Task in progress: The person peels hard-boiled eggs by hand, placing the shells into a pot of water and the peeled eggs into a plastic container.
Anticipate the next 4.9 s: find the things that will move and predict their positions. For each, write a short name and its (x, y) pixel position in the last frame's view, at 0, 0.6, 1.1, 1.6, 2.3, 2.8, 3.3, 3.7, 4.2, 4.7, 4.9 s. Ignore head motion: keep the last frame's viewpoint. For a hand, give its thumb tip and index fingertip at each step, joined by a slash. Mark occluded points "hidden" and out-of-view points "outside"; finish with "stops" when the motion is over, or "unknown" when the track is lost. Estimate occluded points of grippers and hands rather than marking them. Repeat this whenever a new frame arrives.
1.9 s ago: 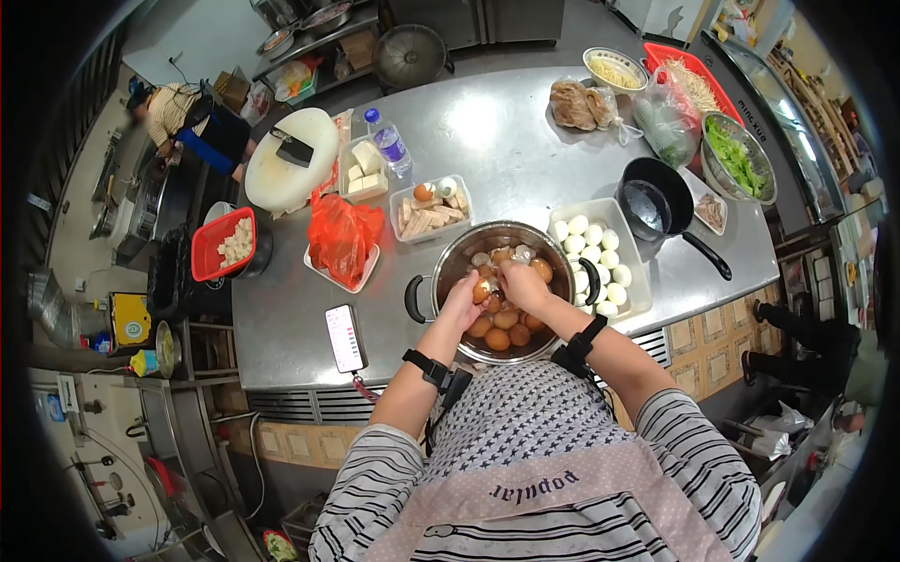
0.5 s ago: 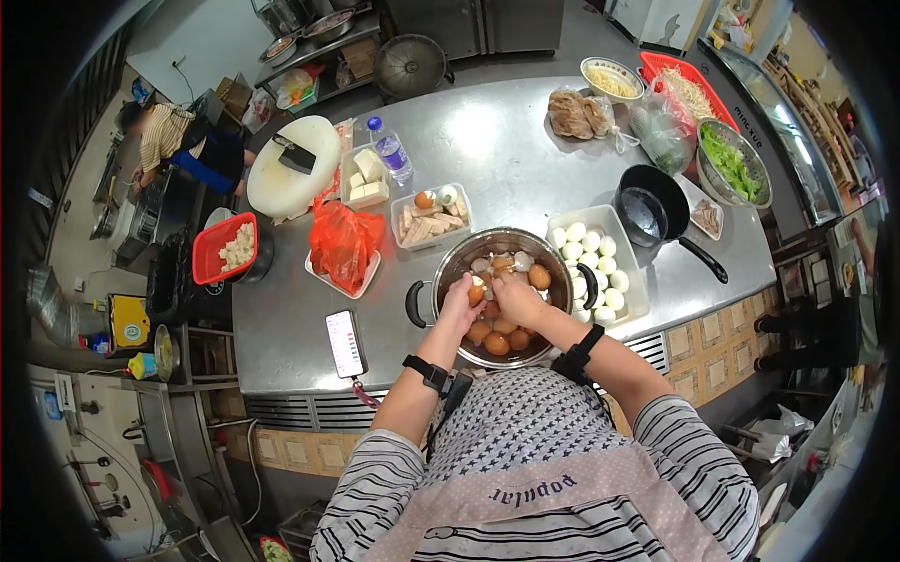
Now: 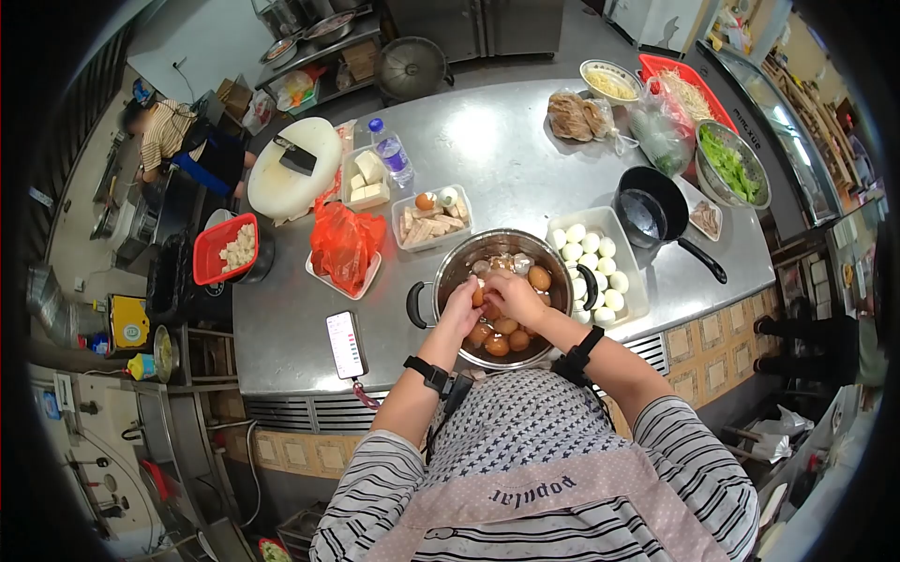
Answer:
hard-boiled egg: (478, 295) (479, 297) (483, 290) (485, 289) (482, 293) (481, 287) (486, 293) (480, 292) (447, 306) (456, 308) (444, 301)
left hand: (472, 275)/(482, 277) (471, 278)/(480, 280) (466, 265)/(497, 272) (475, 268)/(490, 279) (468, 263)/(495, 280) (466, 264)/(492, 277) (485, 274)/(490, 280) (479, 273)/(493, 273) (476, 274)/(486, 275) (499, 301)/(491, 289) (495, 295)/(491, 289)
right hand: (490, 296)/(488, 288) (494, 298)/(494, 292) (486, 286)/(486, 279) (504, 281)/(511, 283) (489, 284)/(492, 281) (491, 280)/(494, 274) (494, 279)/(500, 275) (488, 291)/(488, 268) (485, 287)/(484, 274) (503, 303)/(493, 271) (500, 307)/(480, 275)

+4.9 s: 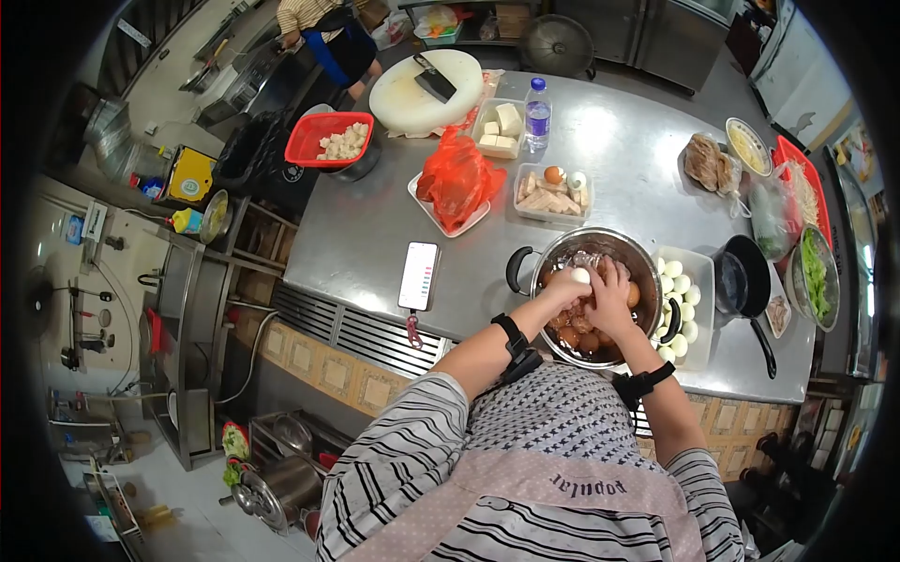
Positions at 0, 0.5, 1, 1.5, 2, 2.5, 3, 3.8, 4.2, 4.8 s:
hard-boiled egg: (579, 277) (600, 304) (691, 297) (693, 306) stops
brown hard-boiled egg: hidden hidden hidden (581, 311) (588, 288) (595, 288) (590, 280) (586, 278) stops
brown hard-boiled egg: hidden hidden hidden (613, 329) (616, 294) (608, 289) (623, 273) (620, 268) (606, 275) (607, 277)
left hand: (592, 291)/(590, 285) (590, 305)/(588, 300) (577, 317)/(582, 290) (560, 334)/(588, 297) (594, 273)/(597, 280) (605, 284)/(603, 281) (592, 261)/(600, 267) (583, 256)/(598, 269) (579, 258)/(590, 267) (586, 258)/(595, 272)
right hand: (591, 305)/(589, 267) (605, 312)/(606, 295) (691, 315)/(696, 305) (617, 335)/(614, 323) (613, 308)/(617, 283) (602, 300)/(609, 270) (610, 277)/(619, 261) (609, 283)/(624, 254) (603, 289)/(615, 263) (608, 286)/(619, 262)

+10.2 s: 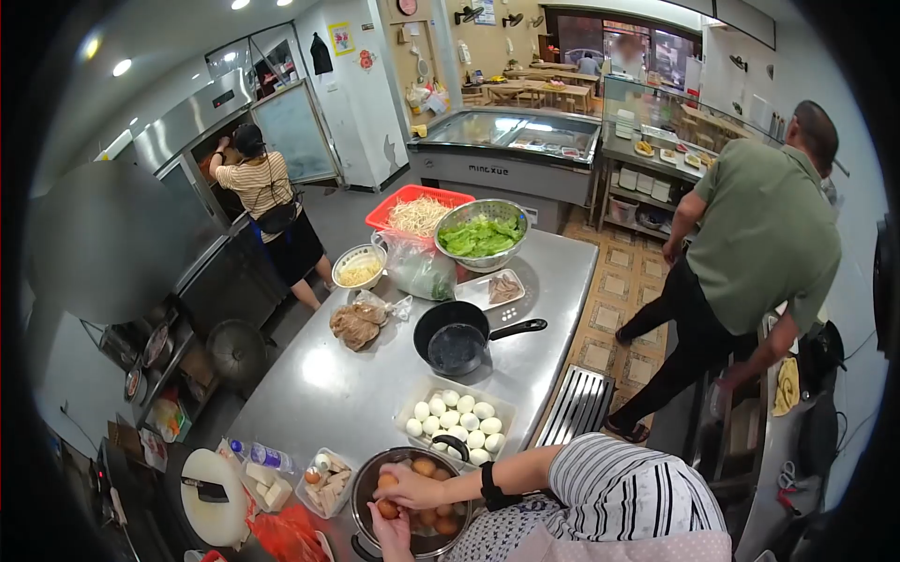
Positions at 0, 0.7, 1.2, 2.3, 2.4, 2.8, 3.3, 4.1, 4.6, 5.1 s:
left hand: (366, 502)/(384, 496) (381, 501)/(392, 495) (381, 499)/(382, 490) (408, 503)/(393, 494) (409, 505)/(393, 495) (414, 509)/(397, 497) (408, 506)/(390, 497) (414, 513)/(399, 501) stops
right hand: (392, 501)/(378, 494) (388, 490)/(383, 482) (389, 492)/(384, 488) (398, 503)/(388, 498) (398, 503)/(391, 498) (399, 504)/(400, 500) (399, 502)/(395, 498) (399, 503)/(400, 499) (403, 506)/(397, 504) (412, 498)/(408, 494)

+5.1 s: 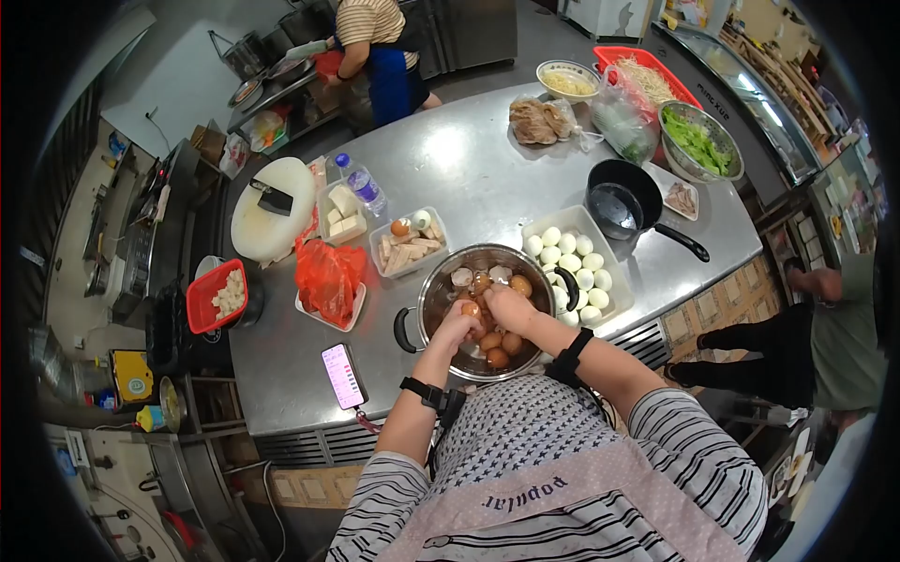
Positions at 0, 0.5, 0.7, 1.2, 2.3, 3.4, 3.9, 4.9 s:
right hand: (490, 310)/(490, 303) (482, 317)/(482, 310) (481, 316)/(481, 309) (481, 307)/(477, 302) (484, 306)/(485, 302) (476, 314)/(471, 306) (479, 318)/(476, 311) (482, 305)/(482, 299)

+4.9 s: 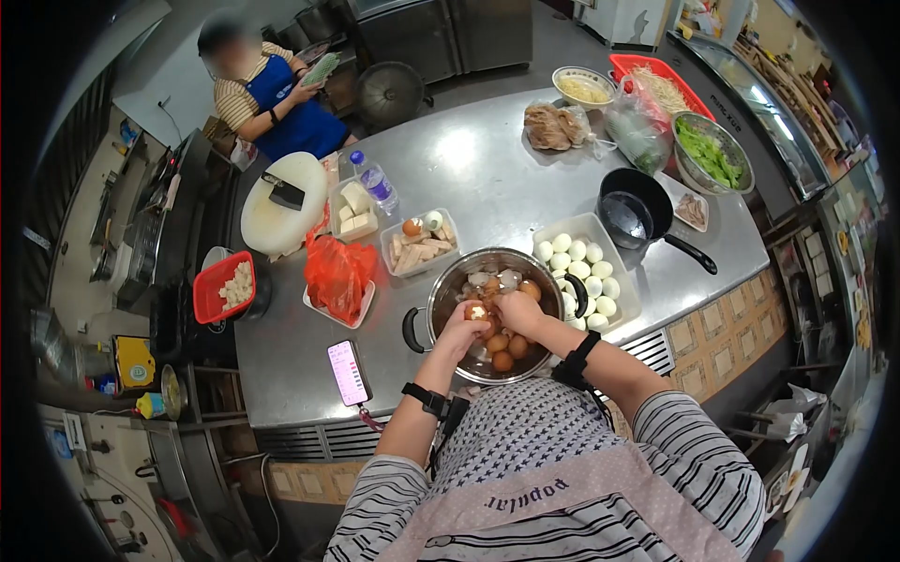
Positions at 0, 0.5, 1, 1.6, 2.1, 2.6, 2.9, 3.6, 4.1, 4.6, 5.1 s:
left hand: (489, 324)/(480, 304) (491, 326)/(484, 310) (487, 321)/(479, 301) (483, 326)/(483, 302) (465, 284)/(492, 299) (470, 285)/(488, 305) (477, 293)/(483, 299) (472, 289)/(491, 293) (476, 288)/(488, 293) (462, 289)/(479, 288) (475, 290)/(490, 291)

